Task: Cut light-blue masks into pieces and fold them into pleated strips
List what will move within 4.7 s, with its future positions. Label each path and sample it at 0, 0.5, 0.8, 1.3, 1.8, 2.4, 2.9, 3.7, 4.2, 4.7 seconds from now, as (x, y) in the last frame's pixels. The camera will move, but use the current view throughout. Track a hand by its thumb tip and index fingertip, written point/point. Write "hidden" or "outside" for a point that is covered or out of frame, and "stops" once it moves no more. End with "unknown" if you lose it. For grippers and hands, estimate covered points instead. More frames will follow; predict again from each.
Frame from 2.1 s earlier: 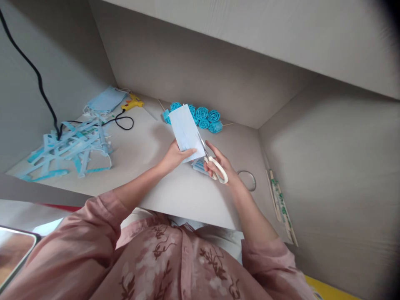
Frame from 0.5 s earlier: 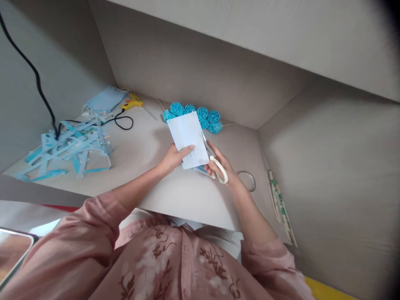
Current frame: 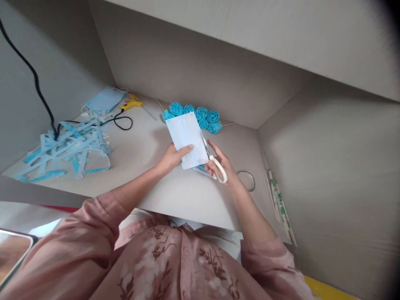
light-blue mask piece: (188, 140) (187, 140) (186, 144) (185, 144) (192, 150) (191, 150) (191, 150) (194, 155) stops
left hand: (194, 145)/(191, 143) (189, 139)/(190, 137) (191, 141)/(188, 138) (189, 138)/(186, 137) (195, 146)/(193, 145) (194, 146)/(193, 145) (194, 146)/(193, 145) (199, 151)/(196, 150) stops

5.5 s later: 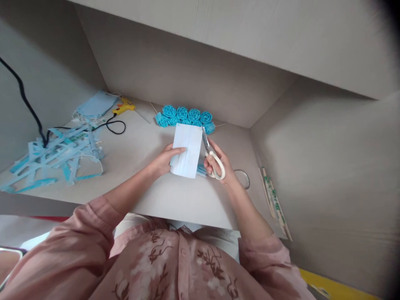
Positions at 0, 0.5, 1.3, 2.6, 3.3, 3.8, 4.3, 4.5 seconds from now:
light-blue mask piece: (186, 151) (182, 137) (175, 128) (164, 140) (159, 141) (156, 142) (124, 126) (148, 141)
white-handled scissors: (211, 156) (211, 154) (204, 158) (197, 162) (199, 162) (200, 163) (207, 160) (212, 154)
left hand: (186, 148)/(187, 146) (156, 127)/(176, 128) (170, 131)/(178, 126) (173, 132)/(183, 132) unknown
right hand: (206, 155)/(207, 139) (208, 150)/(210, 139) (197, 158)/(204, 141) (192, 168)/(192, 146) (191, 165)/(199, 141) (193, 164)/(196, 143) (209, 166)/(196, 147) (207, 156)/(202, 144)

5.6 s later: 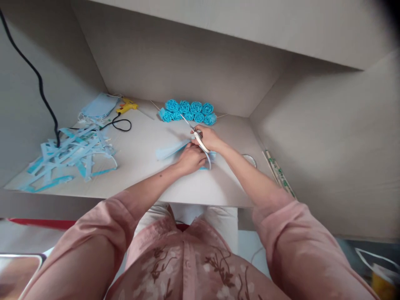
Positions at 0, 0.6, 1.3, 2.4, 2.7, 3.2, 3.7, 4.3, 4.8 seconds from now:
light-blue mask piece: (173, 150) (190, 136) (179, 128) (158, 123) (163, 123) (171, 126) (173, 127) stops
white-handled scissors: (197, 136) (214, 128) (213, 132) (200, 145) (201, 147) (204, 146) stops
left hand: (205, 158)/(207, 160) (191, 125)/(206, 138) (190, 127)/(196, 126) (178, 121)/(177, 130) (182, 124)/(181, 131) (191, 129)/(188, 137) (194, 130)/(190, 138) stops
right hand: (193, 142)/(192, 134) (200, 135)/(204, 123) (197, 138)/(204, 128) (188, 145)/(191, 150) (192, 147)/(190, 149) (195, 145)/(192, 143) stops

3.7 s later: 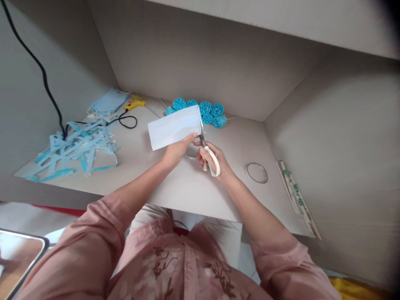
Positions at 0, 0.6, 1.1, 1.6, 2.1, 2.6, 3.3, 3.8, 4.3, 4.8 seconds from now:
light-blue mask piece: (175, 127) (176, 127) (177, 127) (178, 128) (172, 122) (177, 127) (178, 129) (178, 129) (179, 127) (184, 130)
white-handled scissors: (207, 150) (207, 151) (207, 150) (207, 151) (207, 151) (211, 149) (211, 150) (211, 149) (213, 148) (216, 148)
left hand: (198, 132)/(193, 141) (196, 132)/(194, 140) (196, 132)/(194, 139) (196, 132)/(194, 140) (187, 125)/(186, 127) (196, 132)/(190, 143) (198, 134)/(192, 144) (199, 134)/(192, 145) (193, 132)/(189, 138) (197, 136)/(193, 139)
right hand: (199, 148)/(195, 145) (199, 148)/(195, 146) (200, 149)/(195, 145) (199, 150)/(195, 145) (199, 149)/(194, 146) (204, 146)/(198, 143) (204, 146)/(198, 144) (203, 147)/(198, 144) (206, 145)/(202, 149) (209, 143)/(207, 150)

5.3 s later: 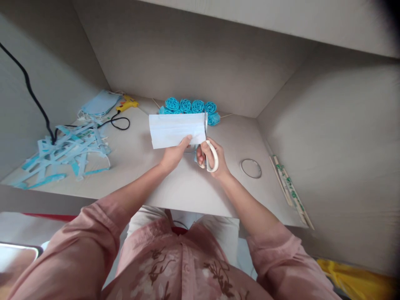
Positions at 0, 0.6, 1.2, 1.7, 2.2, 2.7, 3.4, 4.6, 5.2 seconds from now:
light-blue mask piece: (177, 131) (177, 129) (179, 131) (170, 115) (166, 116) (167, 105) (173, 108) (173, 111) (172, 112)
white-handled scissors: (209, 145) (208, 145) (211, 144) (204, 146) (202, 148) (198, 152) stops
left hand: (191, 135)/(188, 138) (190, 134)/(186, 135) (192, 138)/(188, 137) (179, 124)/(177, 123) (182, 127)/(180, 124) (181, 122)/(175, 119) (185, 125)/(178, 121) (185, 126)/(178, 121) (182, 127)/(176, 120)
right hand: (201, 141)/(201, 150) (201, 141)/(201, 150) (203, 139)/(203, 148) (196, 142)/(191, 143) (193, 145)/(188, 145) (188, 151)/(186, 148) stops

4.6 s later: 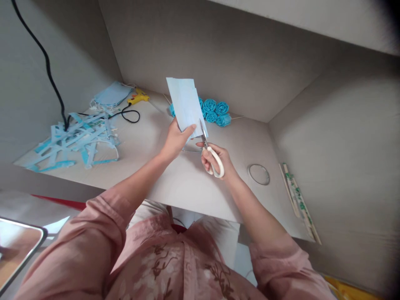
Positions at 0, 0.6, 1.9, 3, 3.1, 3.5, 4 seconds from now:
light-blue mask piece: (187, 107) (185, 108) (190, 113) (190, 119) stops
right hand: (201, 149)/(196, 145) (201, 150)/(196, 145) (203, 148)/(197, 145) (202, 149)/(204, 156) (201, 149)/(203, 155) (201, 149)/(200, 148) (200, 150)/(200, 150)

